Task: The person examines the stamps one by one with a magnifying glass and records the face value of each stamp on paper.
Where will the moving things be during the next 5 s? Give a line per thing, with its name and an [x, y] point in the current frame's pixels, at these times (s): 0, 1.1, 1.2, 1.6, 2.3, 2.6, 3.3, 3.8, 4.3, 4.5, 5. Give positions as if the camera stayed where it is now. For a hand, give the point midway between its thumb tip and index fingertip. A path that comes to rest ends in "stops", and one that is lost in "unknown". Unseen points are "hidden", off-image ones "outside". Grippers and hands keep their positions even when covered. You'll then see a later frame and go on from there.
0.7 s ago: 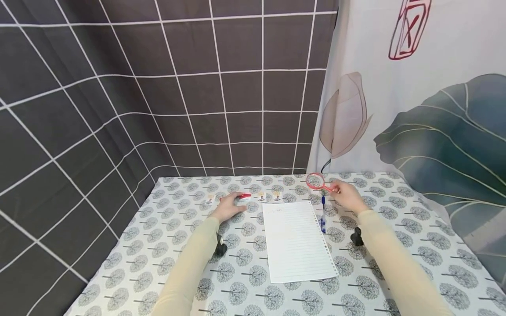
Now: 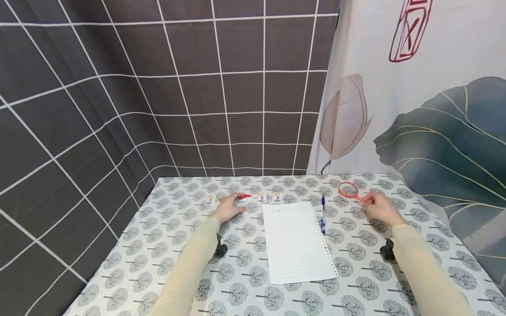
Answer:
red magnifying glass: [350, 191] [357, 198] stops
right hand: [367, 205] [376, 212] [376, 212] [376, 212] [374, 210] [374, 208] [376, 207] [375, 206] [371, 203] [370, 202] [367, 201]

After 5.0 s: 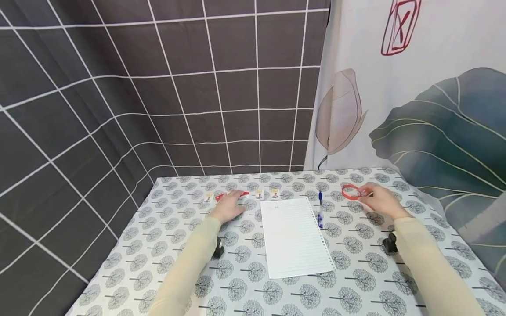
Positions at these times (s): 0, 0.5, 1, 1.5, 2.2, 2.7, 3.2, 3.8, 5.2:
blue ballpoint pen: [320, 210] [320, 210] [320, 210] [320, 210] [320, 210] [312, 204] [310, 194] [308, 183] [297, 188]
left hand: [248, 199] [255, 208] [267, 214] [271, 219] [274, 223] stops
right hand: [363, 196] [353, 197] [344, 201] [335, 199] [324, 197] [326, 199] unknown

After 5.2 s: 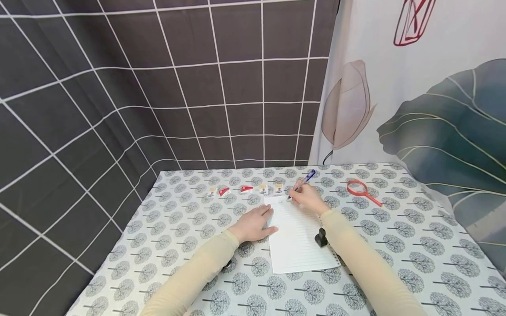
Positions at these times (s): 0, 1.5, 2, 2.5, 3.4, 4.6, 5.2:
blue ballpoint pen: [301, 184] [301, 184] [303, 183] [302, 183] [305, 182] [315, 180] [322, 178]
right hand: [295, 194] [294, 194] [296, 193] [296, 193] [297, 193] [306, 189] [314, 186]

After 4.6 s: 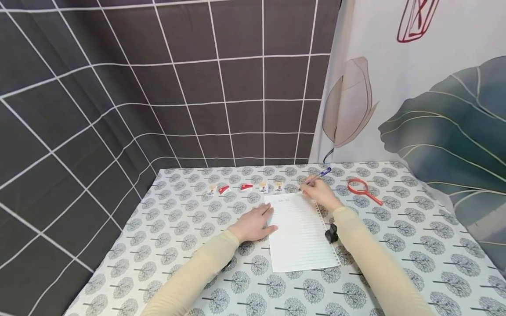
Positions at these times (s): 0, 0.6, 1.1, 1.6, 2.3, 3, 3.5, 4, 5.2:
blue ballpoint pen: [315, 178] [323, 177] [329, 180] [332, 185] [333, 196] [323, 212] [341, 210] [334, 209] [334, 207]
right hand: [307, 187] [314, 185] [320, 183] [326, 187] [330, 191] [327, 200] [329, 201] [328, 200] [349, 192]

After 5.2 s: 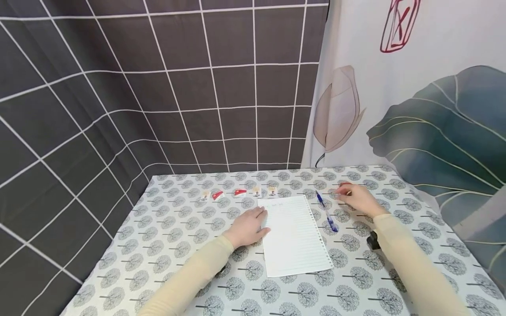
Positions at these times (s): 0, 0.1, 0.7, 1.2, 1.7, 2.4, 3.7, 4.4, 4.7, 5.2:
red magnifying glass: [346, 188] [346, 188] [346, 188] [350, 191] [351, 191] [345, 188] [291, 177] [270, 183] [265, 187] [261, 193]
left hand: [271, 221] [270, 220] [255, 204] [257, 198] stops
right hand: [340, 195] [345, 194] [368, 198] [367, 202] [365, 203] [361, 201] [305, 186] [285, 192] [280, 196] [277, 202]

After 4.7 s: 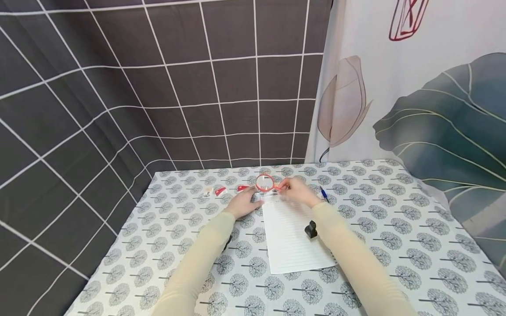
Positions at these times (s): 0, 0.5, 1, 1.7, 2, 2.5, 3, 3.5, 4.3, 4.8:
red magnifying glass: [267, 184] [264, 190] [264, 193] [264, 194] [264, 194] [264, 194] [264, 194] [264, 193] [287, 179] [306, 174]
right hand: [283, 192] [280, 198] [280, 201] [280, 201] [280, 201] [280, 201] [280, 201] [280, 200] [301, 188] [319, 184]

